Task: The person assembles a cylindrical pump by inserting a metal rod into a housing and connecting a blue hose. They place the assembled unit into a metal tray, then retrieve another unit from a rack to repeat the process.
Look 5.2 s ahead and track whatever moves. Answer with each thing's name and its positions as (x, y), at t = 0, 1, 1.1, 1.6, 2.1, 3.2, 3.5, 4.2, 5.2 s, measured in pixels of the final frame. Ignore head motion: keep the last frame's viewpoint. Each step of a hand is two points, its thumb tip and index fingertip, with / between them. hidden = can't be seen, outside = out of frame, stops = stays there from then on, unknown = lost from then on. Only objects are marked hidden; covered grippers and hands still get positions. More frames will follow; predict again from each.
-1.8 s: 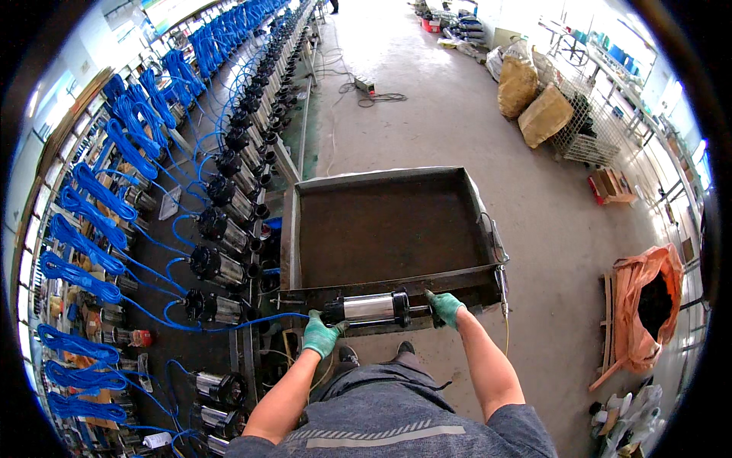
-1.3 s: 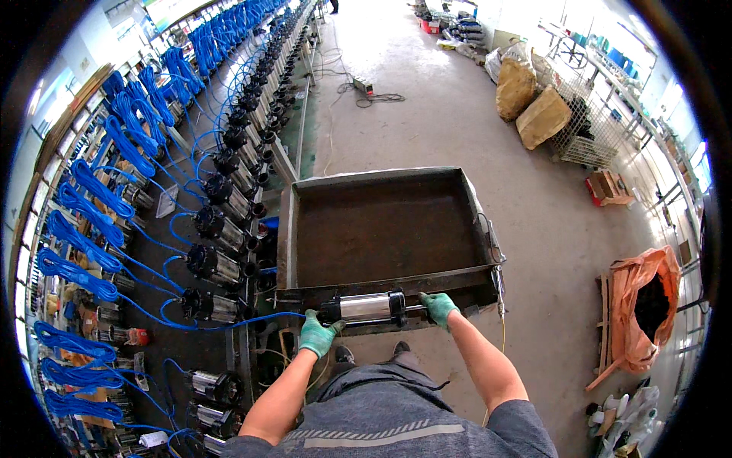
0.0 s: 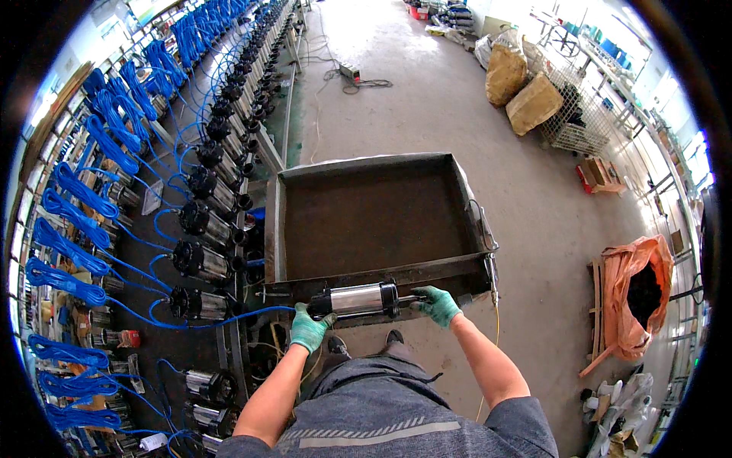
metal air gun with yellow hose: (492, 275) (490, 270) (489, 265) (441, 306) (437, 307) (492, 275) (492, 270) (489, 275) (489, 275)
metal T-handle rod: (276, 295) (276, 295) (276, 295) (276, 295) (276, 295) (276, 295) (276, 295) (283, 293) (305, 305)
left hand: (333, 317)/(313, 305) (328, 316)/(307, 305) (328, 315)/(309, 304) (328, 315)/(305, 304) (328, 316)/(305, 306) (326, 318)/(303, 305) (333, 316)/(313, 305) (271, 302)/(274, 287) (293, 296)/(294, 308)
right hand: (415, 305)/(411, 291) (482, 255)/(493, 254) (481, 254)/(491, 249) (433, 286)/(428, 291) (430, 285)/(423, 291) (489, 260)/(492, 262) (484, 253)/(494, 247) (383, 272)/(387, 270) (389, 268)/(395, 267)

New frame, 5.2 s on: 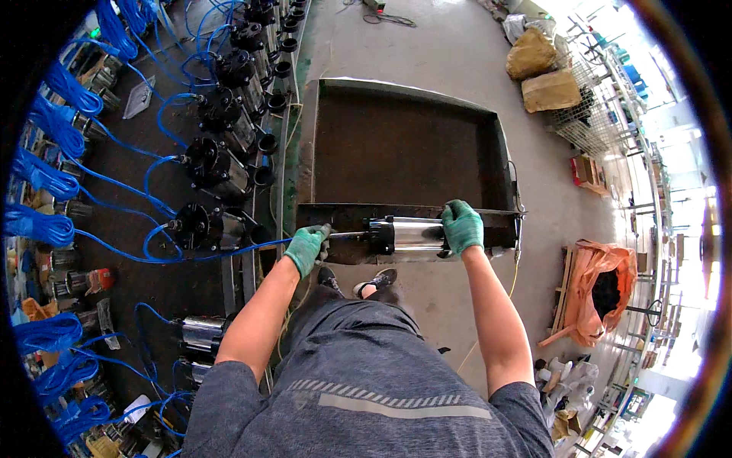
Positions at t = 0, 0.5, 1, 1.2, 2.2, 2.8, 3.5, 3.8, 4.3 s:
left hand: (328, 223)/(327, 237) (337, 245)/(332, 231) (337, 239)/(336, 227) (327, 226)/(335, 229) (330, 235)/(326, 223) (331, 226)/(333, 235) (332, 244)/(331, 230) (332, 246)/(322, 234) (331, 240)/(329, 234)

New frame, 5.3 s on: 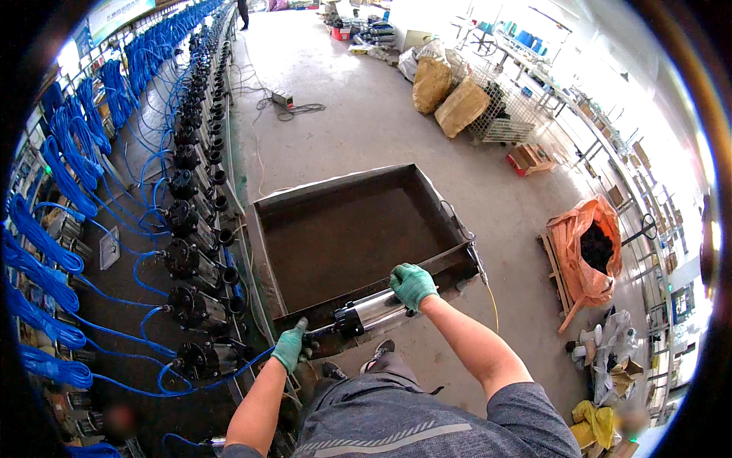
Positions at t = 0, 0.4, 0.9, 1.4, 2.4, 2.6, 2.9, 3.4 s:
metal air gun with yellow hose: (477, 259) (477, 259) (477, 259) (477, 276) (264, 307) (267, 356) (290, 366) (293, 357)
left hand: (311, 329)/(309, 334) (310, 330)/(309, 333) (275, 339)/(270, 334) (313, 335)/(301, 327) (234, 283)/(240, 289) (248, 325)/(251, 331) (272, 336)/(275, 339) (282, 332)/(284, 337)
right hand: (393, 277)/(396, 276) (393, 278)/(396, 277) (402, 271)/(402, 263) (464, 272)/(462, 274) (491, 327)/(496, 327) (463, 294)/(468, 283) (410, 299)/(401, 273) (411, 310)/(403, 283)

